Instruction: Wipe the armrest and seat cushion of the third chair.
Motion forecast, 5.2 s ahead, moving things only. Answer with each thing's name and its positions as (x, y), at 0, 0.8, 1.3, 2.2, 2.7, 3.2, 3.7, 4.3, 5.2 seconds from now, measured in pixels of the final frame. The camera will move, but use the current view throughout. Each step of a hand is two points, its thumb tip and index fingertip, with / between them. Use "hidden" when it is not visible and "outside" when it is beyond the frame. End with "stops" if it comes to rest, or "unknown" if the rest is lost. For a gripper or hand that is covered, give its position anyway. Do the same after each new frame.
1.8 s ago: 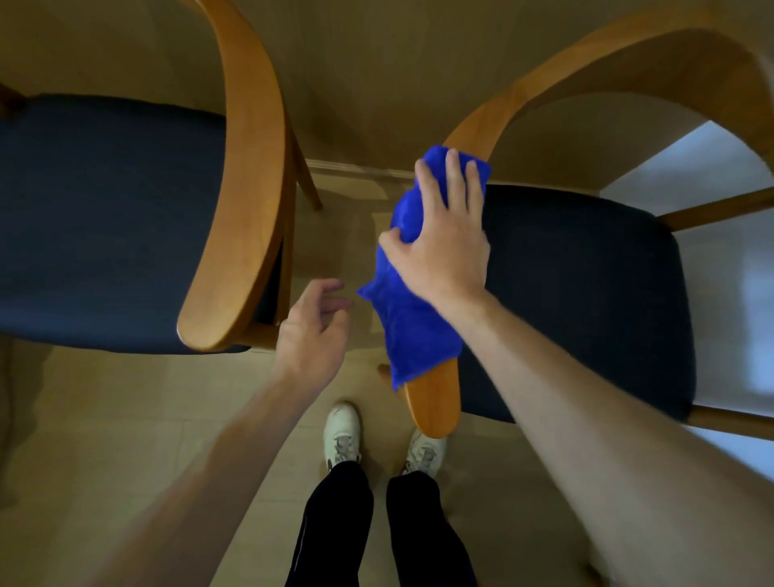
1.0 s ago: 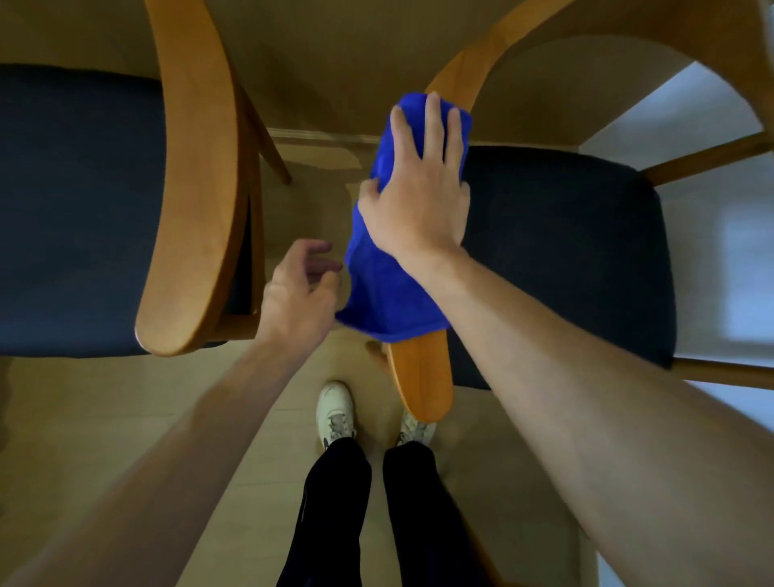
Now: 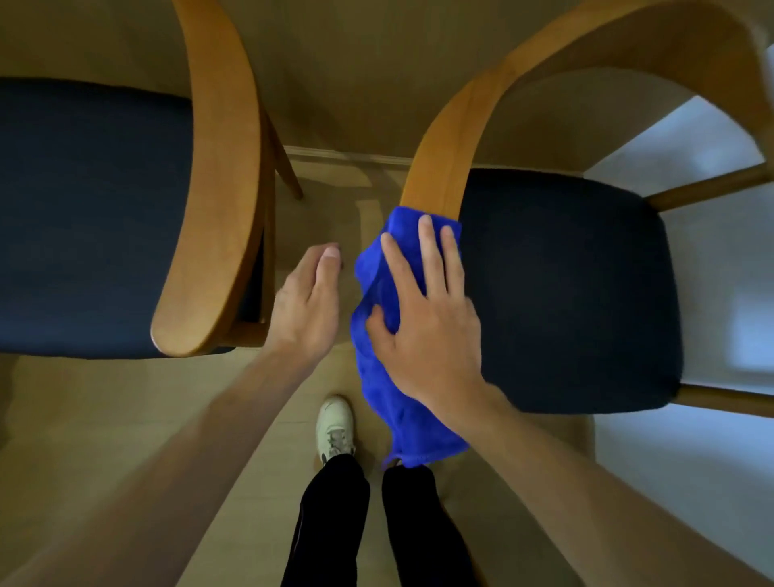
blue cleaning cloth: (405, 336) (341, 247) (354, 225) (517, 37) (514, 29) (549, 24) (581, 15) (613, 26) (654, 41)
left hand: (329, 245)/(353, 246) (290, 209)/(326, 215) (286, 174)/(318, 174) (422, 78)/(388, 46) (439, 112)/(400, 36) (437, 109)/(412, 53) (447, 114)/(414, 54) (518, 91)/outside (566, 37)/outside
right hand: (376, 302)/(392, 235) (315, 185)/(332, 134) (323, 188)/(333, 154) (455, 10)/(492, 26) (432, 81)/(428, 66) (476, 53)/(460, 34) (567, 30)/outside (590, 45)/outside (632, 49)/(667, 16)

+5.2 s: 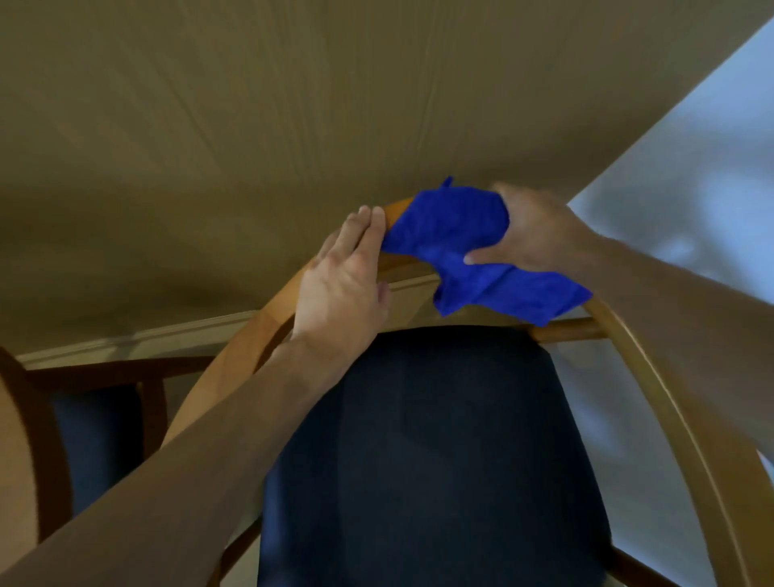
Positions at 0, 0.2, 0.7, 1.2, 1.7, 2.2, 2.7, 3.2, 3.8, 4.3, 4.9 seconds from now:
blue cleaning cloth: (478, 248) (446, 245) (444, 240) (569, 293) (715, 490) (672, 432) (740, 478) (683, 424) (616, 328) (751, 558) outside
left hand: (379, 283)/(373, 206) (379, 288)/(372, 214) (373, 296)/(365, 232) (487, 293)/(514, 209) (665, 446)/(723, 413) (636, 409)/(673, 366) (691, 450)/(748, 418) (663, 399)/(700, 358) (603, 345)/(630, 299) (730, 554)/outside outside/(759, 574)
right hand: (458, 262)/(483, 220) (426, 260)/(428, 203) (401, 258)/(399, 210) (569, 299)/(594, 277) (680, 491)/(757, 471) (626, 388)/(695, 367) (702, 501)/outside (651, 438)/(733, 382) (604, 344)/(652, 295) (705, 577)/outside outside

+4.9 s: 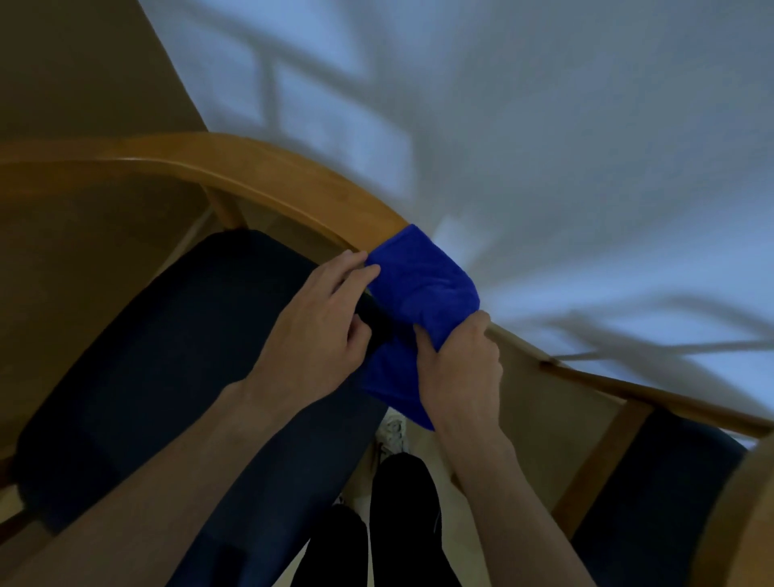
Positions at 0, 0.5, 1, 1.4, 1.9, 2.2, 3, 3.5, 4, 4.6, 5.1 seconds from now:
blue cleaning cloth: (417, 317) (376, 260) (212, 189) outside outside outside outside outside outside outside outside
left hand: (356, 315)/(373, 266) (292, 274)/(291, 222) (123, 250)/(92, 195) outside outside outside outside outside outside outside outside
right hand: (423, 321)/(456, 321) (361, 277)/(411, 227) (177, 192)/(163, 127) outside outside outside outside outside outside outside outside

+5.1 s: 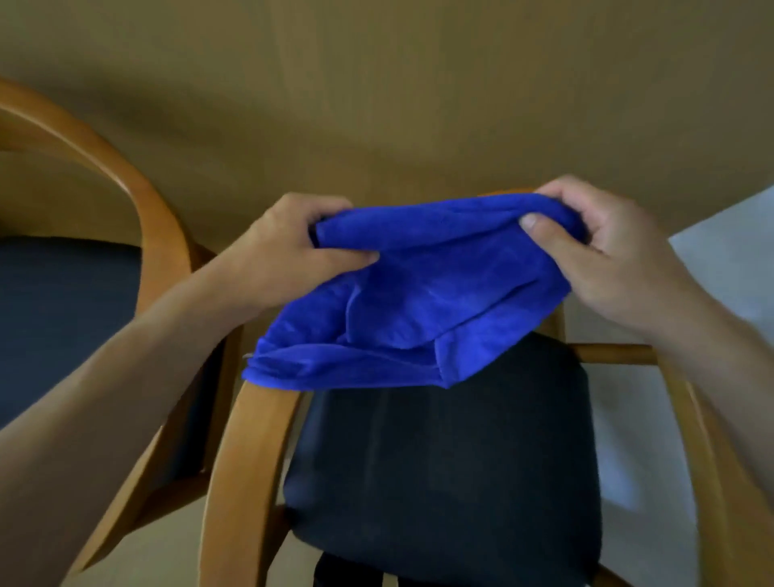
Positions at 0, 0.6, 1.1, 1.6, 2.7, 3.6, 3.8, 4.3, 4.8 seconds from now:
blue cleaning cloth: (417, 288) (658, 308) hidden hidden hidden hidden hidden hidden hidden
left hand: (375, 260)/(364, 254) outside unknown
right hand: (528, 215)/(520, 221) outside unknown

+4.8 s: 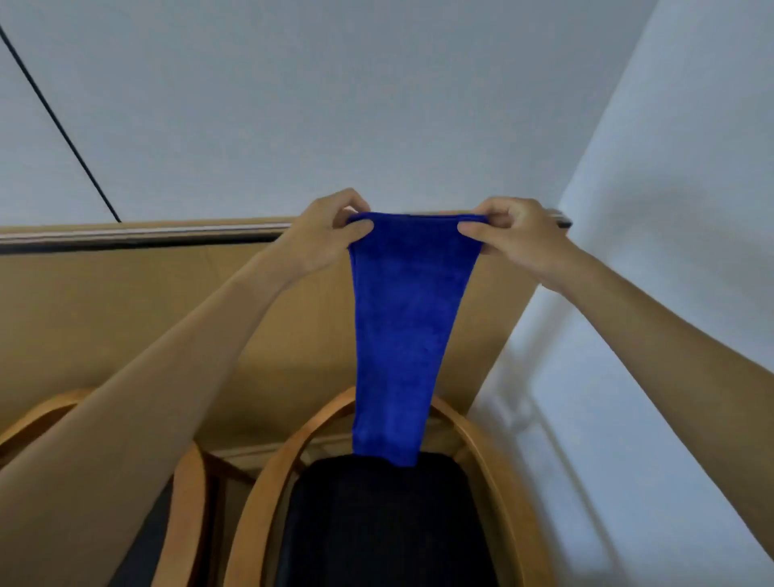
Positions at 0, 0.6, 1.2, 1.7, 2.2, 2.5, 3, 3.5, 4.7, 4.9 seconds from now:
blue cleaning cloth: (405, 333) (383, 493) (384, 512) (386, 512) (385, 514) (385, 510) (382, 511) (382, 512) (382, 513) (381, 502)
left hand: (367, 229)/(369, 230) (364, 502)/(362, 507) (355, 488)/(352, 479) (379, 574)/(372, 538) (376, 489)/(368, 472) (374, 514)/(372, 511) (357, 489)/(358, 483) (370, 570)/(357, 567) (368, 555)/(368, 540) (357, 521)/(354, 506)
right hand: (461, 226)/(462, 229) (416, 514)/(422, 515) (410, 476)/(416, 465) (394, 570)/(407, 533) (409, 490)/(414, 478) (409, 506)/(408, 504) (408, 488)/(405, 481) (403, 555)/(414, 553) (419, 541)/(422, 539) (411, 499)/(416, 497)

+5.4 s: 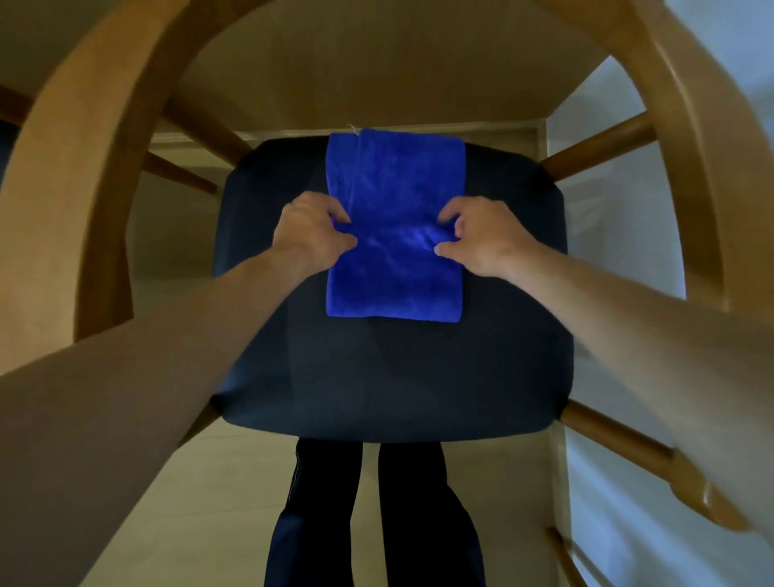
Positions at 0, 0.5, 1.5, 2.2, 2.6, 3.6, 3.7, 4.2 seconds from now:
blue cleaning cloth: (395, 226) (400, 174) (389, 202) (370, 264) (364, 204) (365, 178) (370, 174) (371, 203)
left hand: (356, 236)/(349, 219) (359, 120)/(346, 82) (349, 258)/(332, 268) (329, 348)/(331, 325) (320, 202)/(283, 173) (340, 192)/(336, 169) (332, 153)/(331, 138) (353, 233)/(343, 181)
right hand: (435, 244)/(438, 211) (457, 106)/(484, 61) (443, 234)/(444, 226) (424, 304)/(435, 286) (413, 171)/(433, 146) (401, 192)/(403, 171) (404, 162)/(404, 161) (403, 224)/(382, 171)

